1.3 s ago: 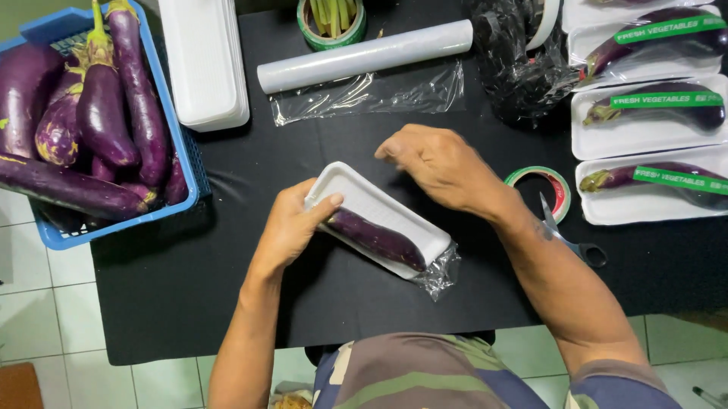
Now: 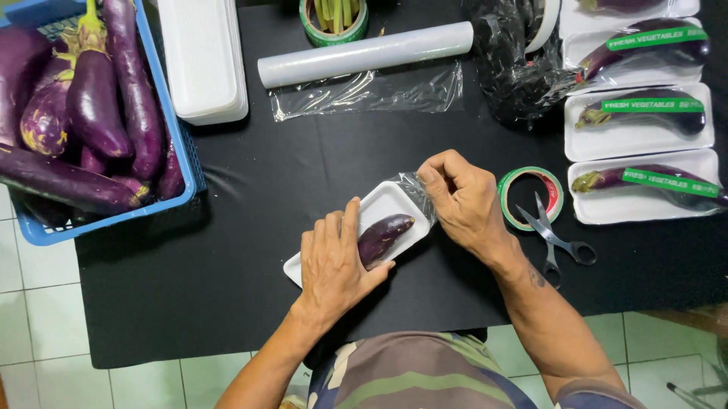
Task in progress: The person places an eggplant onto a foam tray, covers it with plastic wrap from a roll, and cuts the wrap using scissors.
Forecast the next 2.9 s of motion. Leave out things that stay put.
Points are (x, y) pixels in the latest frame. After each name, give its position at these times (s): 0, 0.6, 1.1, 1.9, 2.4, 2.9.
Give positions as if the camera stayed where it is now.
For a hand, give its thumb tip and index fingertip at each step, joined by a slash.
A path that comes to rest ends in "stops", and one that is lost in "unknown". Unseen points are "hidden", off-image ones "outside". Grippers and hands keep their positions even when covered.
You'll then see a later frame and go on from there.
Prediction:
plastic-wrapped foam tray with eggplant: (359, 239) (372, 239) (395, 240) (409, 226) (394, 216) (406, 203)
left hand: (386, 268)/(355, 198) (399, 268)/(360, 202) (415, 267)/(374, 204) (434, 246)/(379, 164) (367, 155)/(399, 150) (430, 216)/(357, 147)
right hand: (423, 163)/(425, 181) (419, 162)/(426, 182) (406, 169)/(416, 191) (395, 192)/(383, 195) (455, 168)/(412, 169) (463, 143)/(436, 164)

